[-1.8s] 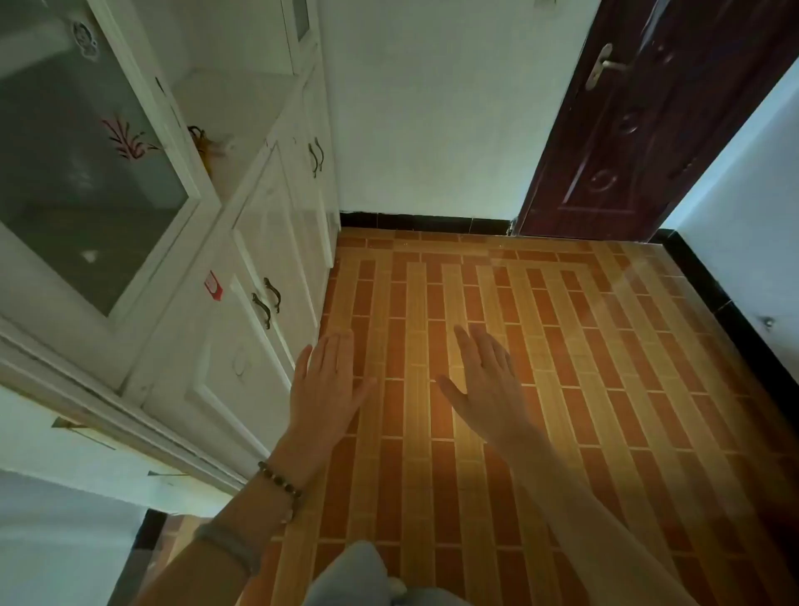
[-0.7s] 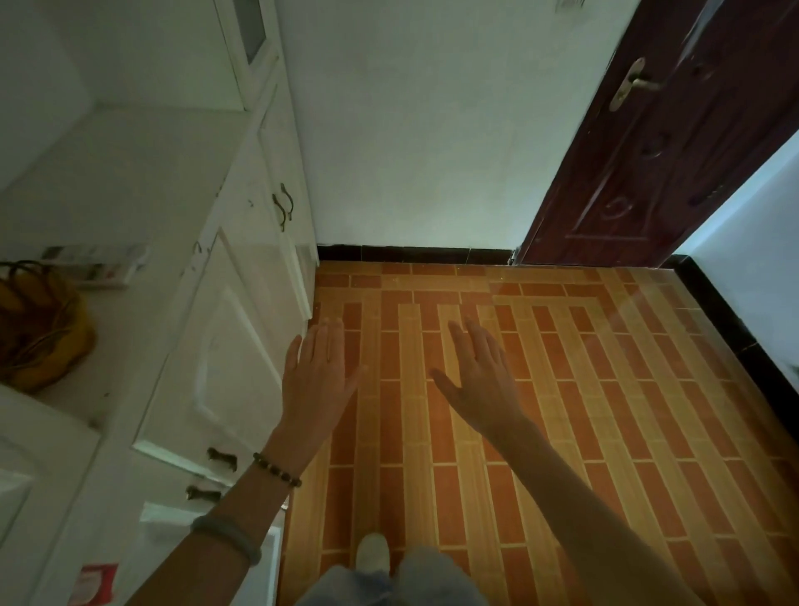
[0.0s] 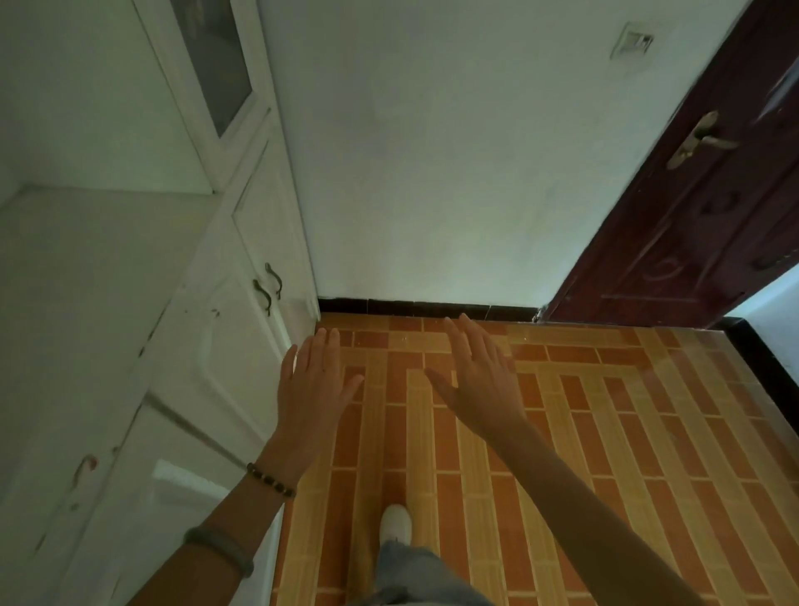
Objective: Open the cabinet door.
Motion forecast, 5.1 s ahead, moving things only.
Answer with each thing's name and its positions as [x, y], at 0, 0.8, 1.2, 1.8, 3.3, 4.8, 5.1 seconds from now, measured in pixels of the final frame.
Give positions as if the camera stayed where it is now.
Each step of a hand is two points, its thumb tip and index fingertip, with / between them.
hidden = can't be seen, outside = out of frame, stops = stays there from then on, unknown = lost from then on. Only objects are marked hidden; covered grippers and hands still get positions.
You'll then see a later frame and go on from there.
white cabinet door with glass pane and stickers: [210, 62] [210, 62] [210, 62] [210, 62] [210, 62] outside outside
left hand: [359, 376]/[327, 342] [369, 230]/[348, 206] [364, 180]/[341, 157] [352, 153]/[320, 138] outside outside outside
right hand: [426, 366]/[448, 319] [419, 215]/[432, 188] [399, 166]/[410, 148] [381, 142]/[384, 124] outside outside outside

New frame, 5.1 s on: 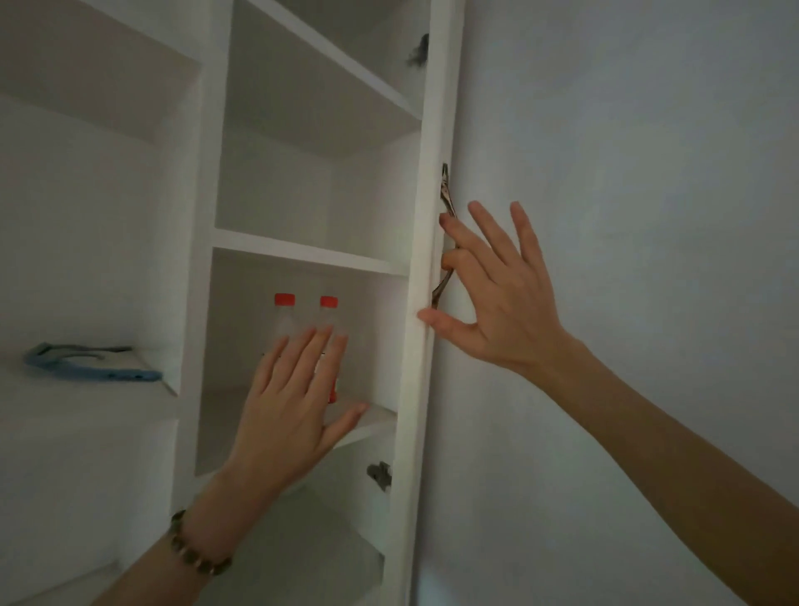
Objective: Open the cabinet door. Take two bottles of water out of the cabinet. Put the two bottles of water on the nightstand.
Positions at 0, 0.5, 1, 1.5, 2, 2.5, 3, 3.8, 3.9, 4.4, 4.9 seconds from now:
white cabinet door with glass pane and stickers: [427, 269] [512, 274] [525, 287] [527, 298] [527, 298] [527, 298] [527, 298] [527, 298] [527, 298] hidden hidden
red-capped water bottle: [283, 331] [283, 331] [283, 331] [283, 331] [283, 331] [283, 331] [286, 355] [287, 364] [268, 375] hidden hidden
red-capped water bottle: [328, 327] [328, 327] [328, 327] [328, 327] [328, 327] [328, 327] [330, 350] [365, 348] [355, 352] outside hidden
left hand: [364, 393]/[336, 336] [511, 402]/[483, 349] [553, 422]/[528, 372] [533, 419]/[509, 377] [468, 409]/[440, 371] [311, 399]/[282, 367] [303, 368]/[259, 339] [297, 382]/[260, 374] [281, 392]/[236, 383] unknown
right hand: [417, 295]/[449, 261] [591, 315]/[614, 267] [636, 319]/[659, 271] [645, 321]/[664, 276] [496, 374]/[506, 335] [334, 378]/[350, 342] [308, 369]/[329, 342] [309, 375]/[325, 348] [296, 382]/[310, 349] outside unknown

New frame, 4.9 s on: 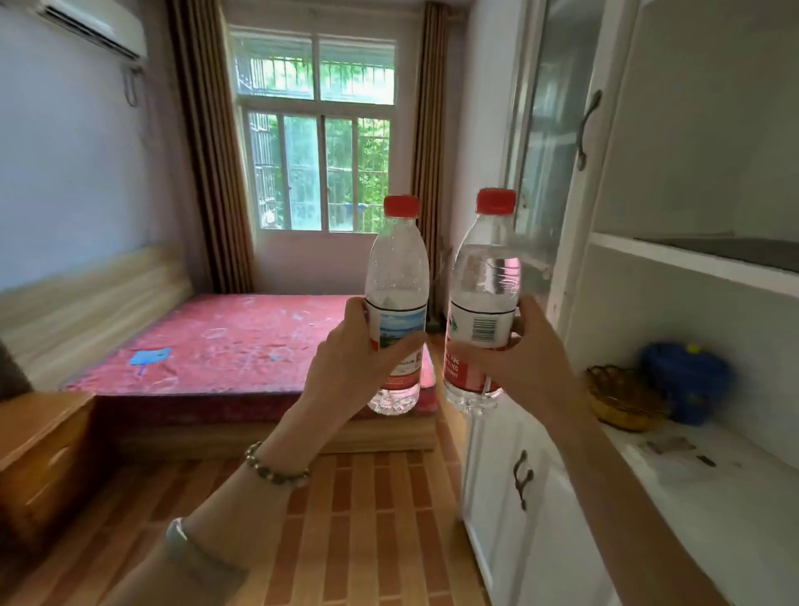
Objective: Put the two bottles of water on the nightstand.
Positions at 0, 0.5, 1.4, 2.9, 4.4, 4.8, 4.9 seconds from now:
red-capped water bottle: [397, 306] [239, 294] [128, 267] outside outside stops
red-capped water bottle: [482, 304] [301, 279] [175, 251] [6, 259] outside stops
left hand: [426, 334]/[381, 306] [260, 308]/[226, 294] [149, 269]/[120, 263] outside outside stops
right hand: [448, 348]/[487, 301] [277, 309]/[306, 272] [165, 271]/[176, 249] [7, 271]/[3, 261] outside outside outside

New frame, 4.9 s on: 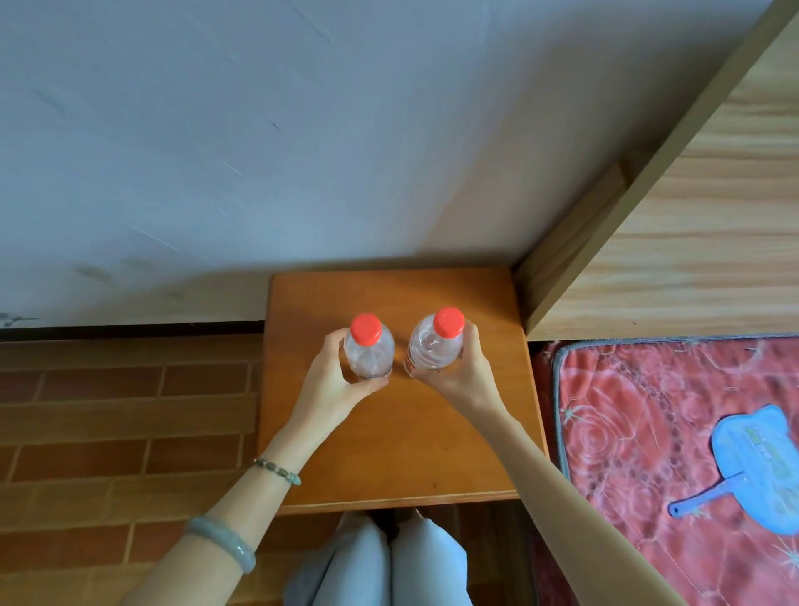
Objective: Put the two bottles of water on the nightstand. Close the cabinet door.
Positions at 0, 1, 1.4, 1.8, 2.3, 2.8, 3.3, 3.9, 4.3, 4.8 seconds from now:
red-capped water bottle: [436, 342] [434, 382] [434, 382] hidden hidden hidden hidden hidden hidden hidden

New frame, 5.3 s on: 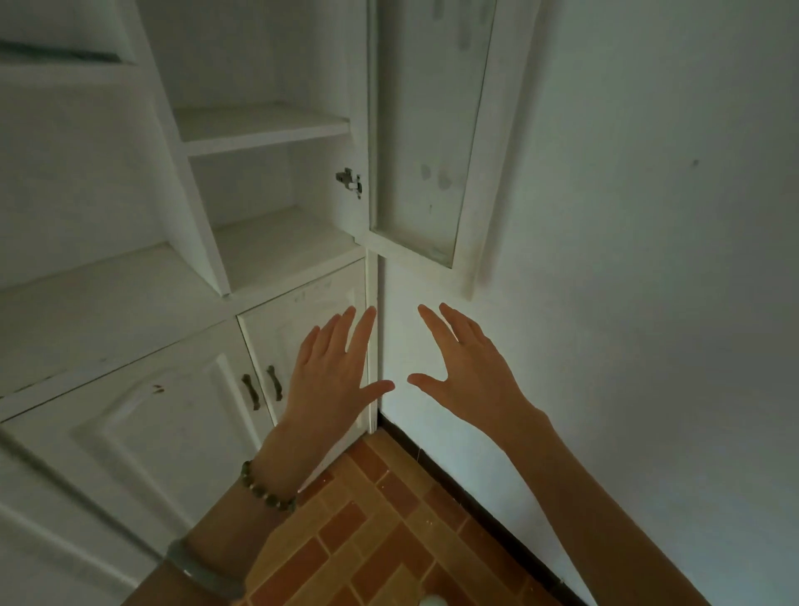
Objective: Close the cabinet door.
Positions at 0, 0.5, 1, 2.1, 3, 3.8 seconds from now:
white cabinet door with glass pane and stickers: [432, 122] [432, 122] [441, 3] outside outside [271, 4]
left hand: [395, 384]/[366, 317] [445, 226]/[419, 165] [440, 97]/[421, 19] [311, 75]/[251, 4] [153, 92]/[87, 37] [163, 91]/[106, 45]
right hand: [403, 368]/[422, 303] [475, 196]/[490, 131] [510, 49]/outside [355, 22]/outside [146, 66]/outside [153, 80]/outside

